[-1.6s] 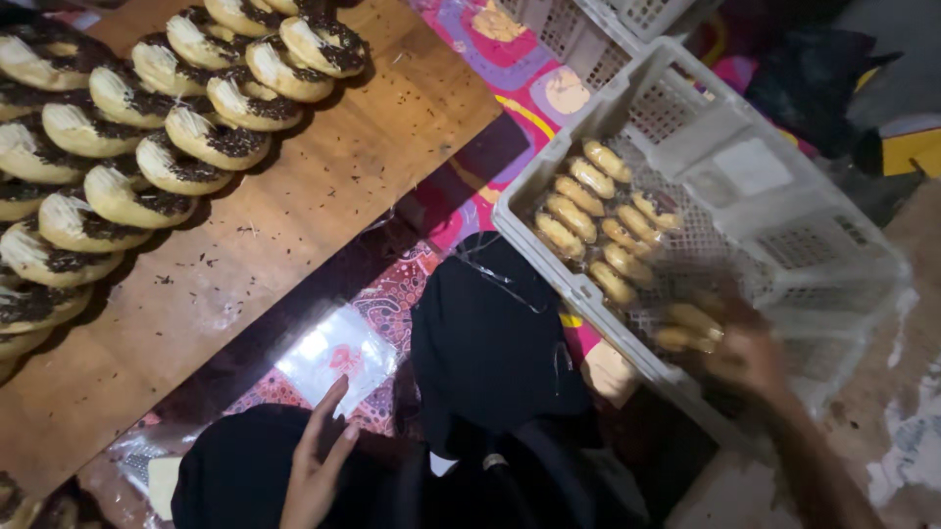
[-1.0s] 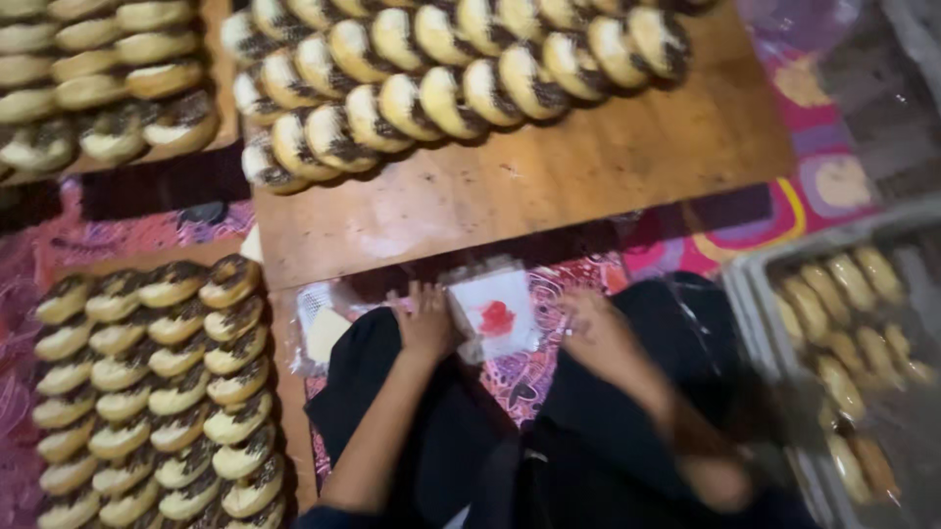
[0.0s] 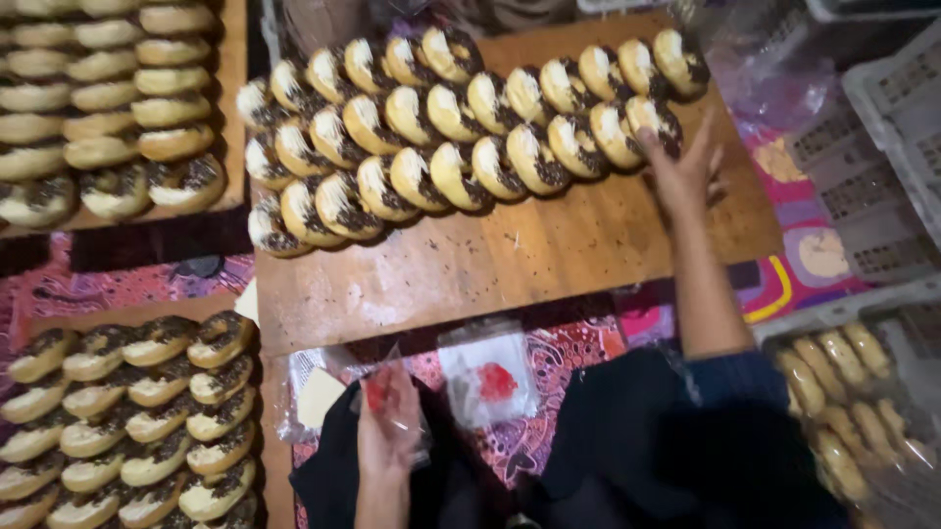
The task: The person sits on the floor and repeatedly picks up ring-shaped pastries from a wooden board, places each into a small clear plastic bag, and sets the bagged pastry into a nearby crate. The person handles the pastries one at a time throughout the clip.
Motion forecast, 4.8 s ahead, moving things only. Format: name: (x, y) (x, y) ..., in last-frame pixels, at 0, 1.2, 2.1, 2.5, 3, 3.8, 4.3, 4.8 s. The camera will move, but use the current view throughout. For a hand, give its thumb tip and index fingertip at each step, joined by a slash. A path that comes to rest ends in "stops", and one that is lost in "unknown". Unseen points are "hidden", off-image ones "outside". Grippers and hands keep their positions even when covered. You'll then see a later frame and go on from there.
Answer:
chocolate sprinkle donut: (653, 128) (526, 367) outside outside (381, 424) (398, 445) (556, 320) (563, 320)
clear bag with red logo: (394, 407) (517, 378) outside outside (373, 435) (395, 448) (555, 320) (563, 320)
left hand: (365, 381)/(387, 365) (504, 390)/(512, 370) outside/(540, 522) outside (351, 475)/(349, 463) (371, 488)/(361, 476) (470, 390)/(453, 343) (451, 376)/(435, 336)
right hand: (626, 140)/(681, 115) (521, 440)/(631, 369) (569, 519)/(567, 501) outside/(539, 508) (415, 417)/(406, 423) (429, 433)/(437, 431) (548, 319)/(554, 302) (458, 365)/(468, 358)

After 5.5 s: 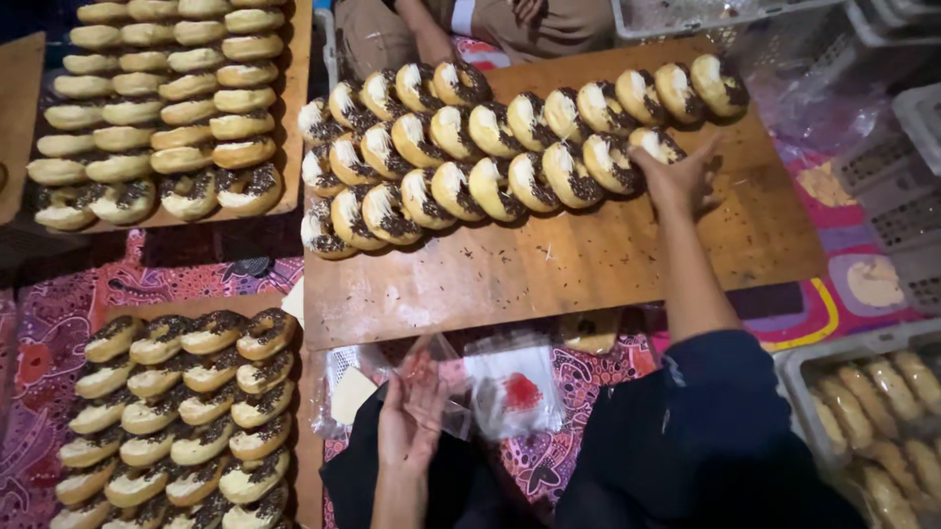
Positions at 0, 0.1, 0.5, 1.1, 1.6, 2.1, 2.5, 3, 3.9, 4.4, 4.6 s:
chocolate sprinkle donut: (654, 151) (668, 179) (671, 257) (515, 435) (552, 488) outside outside (406, 490) (577, 330) stops
clear bag with red logo: (426, 385) (427, 388) (445, 386) (494, 487) outside outside outside (401, 496) (577, 330) stops
clear bag with red logo: (515, 386) (515, 386) (515, 386) (515, 386) (515, 386) (515, 386) (515, 386) (515, 386) (506, 383) (452, 395) (409, 388)
left hand: (389, 377)/(410, 358) (385, 381)/(406, 363) (411, 364)/(434, 343) (492, 407)/(483, 378) (528, 472)/(517, 425) outside outside/(489, 528) (389, 513)/(383, 503) (484, 394)/(472, 349) (417, 384)/(443, 375) (377, 380)/(406, 363)
right hand: (631, 159)/(723, 134) (639, 205)/(720, 158) (631, 285)/(743, 260) (527, 467)/(619, 365) (577, 430)/(567, 412) (648, 422)/(644, 400) outside/(500, 491) (456, 464)/(460, 462) (478, 365)/(482, 357) (504, 405)/(496, 361) (581, 190)/(665, 157)

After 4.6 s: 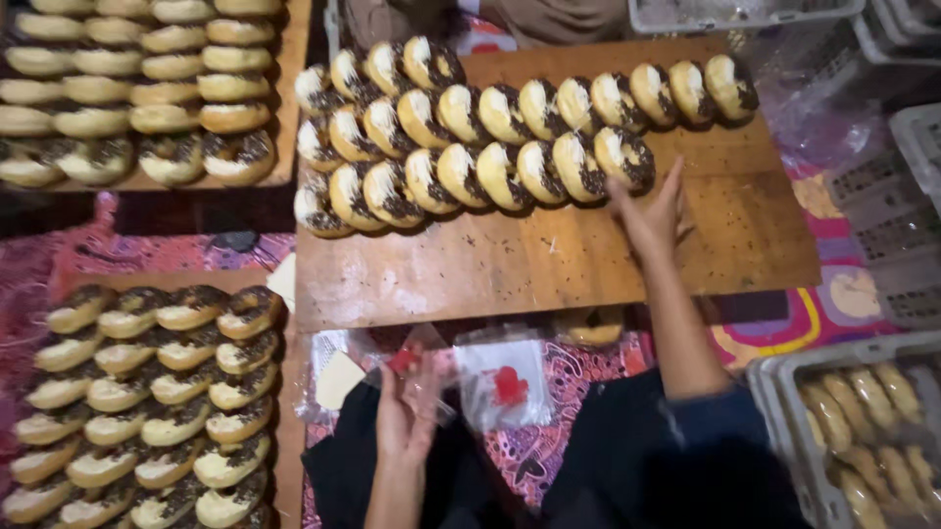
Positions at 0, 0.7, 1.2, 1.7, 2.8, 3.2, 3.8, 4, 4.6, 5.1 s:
chocolate sprinkle donut: (623, 159) (646, 286) (597, 428) (560, 390) outside (471, 493) (441, 488) (455, 511) (426, 423) (581, 325)
clear bag with red logo: (416, 375) (467, 366) (500, 418) (561, 426) outside (465, 522) (427, 499) (436, 523) (423, 430) (584, 327)
left hand: (383, 365)/(413, 350) (428, 349)/(457, 335) (487, 396)/(500, 368) (540, 407)/(556, 389) outside (409, 478)/(439, 455) (384, 506)/(357, 471) (369, 510)/(332, 488) (405, 461)/(391, 434) (558, 312)/(550, 318)
right hand: (601, 182)/(686, 153) (614, 314)/(728, 272) (576, 464)/(700, 386) (591, 457)/(677, 374) outside/(552, 507) (489, 426)/(469, 434) (476, 436)/(468, 430) (474, 426)/(466, 424) (464, 408)/(470, 397) (596, 307)/(602, 308)

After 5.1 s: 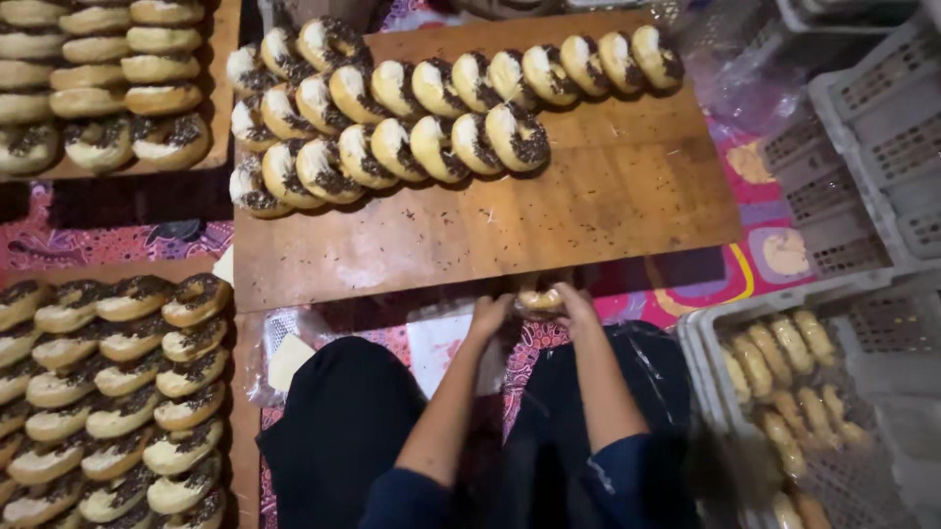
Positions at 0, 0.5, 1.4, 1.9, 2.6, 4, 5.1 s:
chocolate sprinkle donut: (540, 306) (665, 401) hidden hidden hidden hidden hidden
chocolate sprinkle donut: (540, 301) (713, 433) hidden hidden hidden hidden hidden
chocolate sprinkle donut: (540, 297) (703, 458) hidden hidden hidden hidden hidden
chocolate sprinkle donut: (518, 137) (518, 137) (518, 137) (518, 137) (518, 137) (512, 367) (529, 506)
clear bag with red logo: (540, 306) (665, 401) hidden hidden hidden hidden hidden
clear bag with red logo: (540, 301) (713, 433) hidden hidden hidden hidden hidden
clear bag with red logo: (540, 297) (703, 458) hidden hidden hidden hidden hidden
clear bag with red logo: (444, 348) (444, 348) (444, 348) (444, 348) (469, 362) (433, 348) (529, 506)
left hand: (517, 284)/(511, 291) (487, 410)/(495, 367) (430, 361)/(421, 337) (457, 356)/(419, 314) (441, 348)/(419, 307) (382, 326)/(415, 308) (494, 464)/(508, 462)
right hand: (553, 278)/(560, 280) (719, 474)/(715, 397) (686, 446)/(679, 422) (477, 332)/(488, 309) (440, 348)/(439, 337) (504, 392)/(607, 293) (538, 470)/(527, 449)

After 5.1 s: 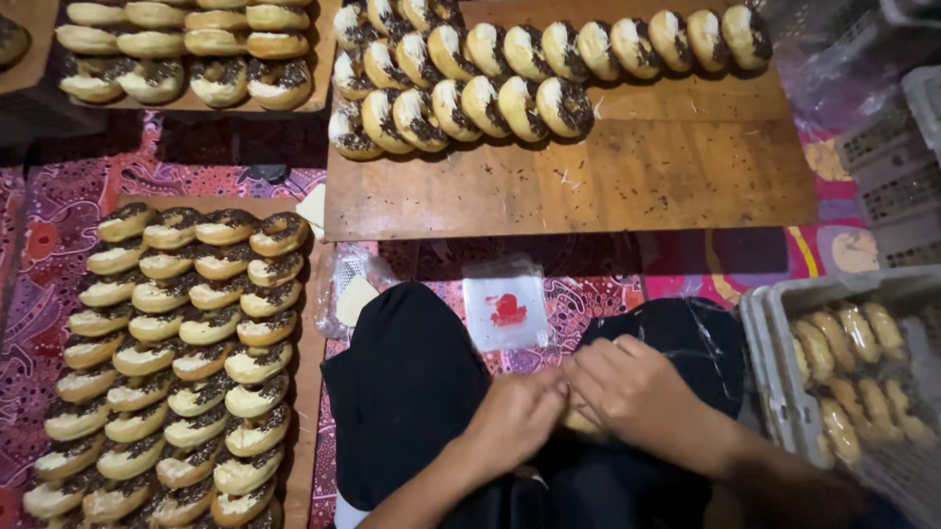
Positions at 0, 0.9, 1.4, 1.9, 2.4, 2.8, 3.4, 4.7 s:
chocolate sprinkle donut: (584, 419) (428, 329) (465, 329) (574, 264) stops
chocolate sprinkle donut: (565, 106) (565, 106) (565, 106) (565, 106) (565, 106) (571, 104) (589, 239) (572, 464)
clear bag with red logo: (584, 419) (429, 330) (465, 329) (574, 264) stops
clear bag with red logo: (504, 309) (504, 309) (504, 309) (507, 310) (498, 320) (433, 301) (469, 285) (576, 470)
left hand: (552, 381)/(563, 386) (403, 352)/(403, 347) (441, 352)/(427, 333) (483, 314)/(481, 284) (468, 296)/(451, 290) (393, 303)/(419, 296) (439, 274)/(466, 254) (536, 424)/(552, 419)
right hand: (595, 386)/(587, 365) (472, 328)/(465, 325) (506, 321)/(508, 309) (489, 292)/(491, 290) (502, 356)/(496, 312) (554, 123)/(629, 73) (578, 275)/(676, 202) (566, 410)/(573, 395)

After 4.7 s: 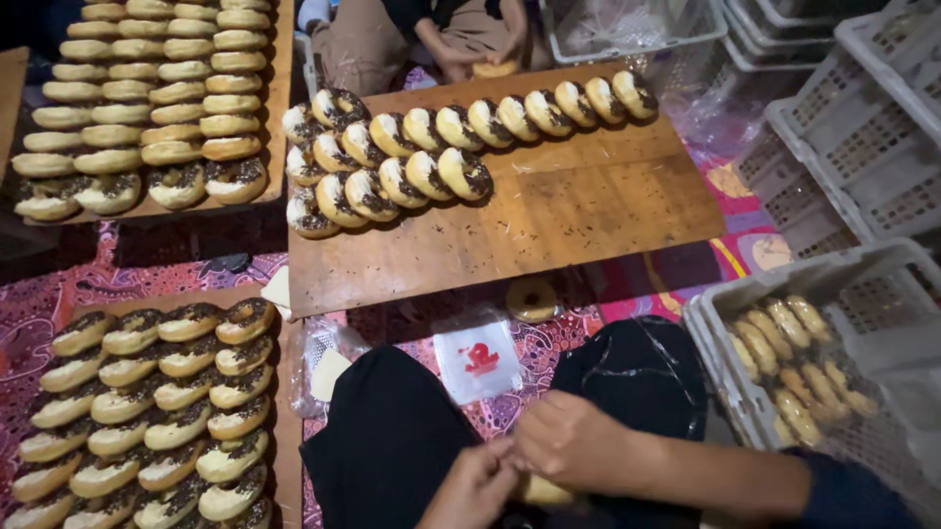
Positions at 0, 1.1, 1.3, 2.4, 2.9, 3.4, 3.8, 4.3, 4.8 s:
chocolate sprinkle donut: (544, 488) (407, 441) (454, 412) (540, 309) stops
chocolate sprinkle donut: (465, 173) (465, 173) (465, 173) (465, 173) (510, 232) (499, 334) (480, 329) (519, 402) (499, 510)
clear bag with red logo: (544, 488) (403, 438) (451, 409) (540, 309) stops
clear bag with red logo: (478, 360) (478, 360) (478, 360) (419, 361) (357, 374) (422, 335) (476, 328) (518, 403) (506, 512)
left hand: (510, 459)/(526, 452) (379, 466)/(370, 458) (429, 437)/(417, 412) (387, 352)/(411, 346) (332, 369)/(358, 353) (384, 323)/(413, 302) (477, 334)/(490, 326) (490, 381)/(502, 374) (493, 484)/(504, 470)
right hand: (531, 435)/(535, 419) (441, 434)/(445, 439) (482, 399)/(482, 382) (461, 333)/(454, 303) (516, 264)/(534, 194) (507, 357)/(565, 268) (494, 378)/(550, 288) (543, 366)/(536, 345) (620, 449)/(591, 363)

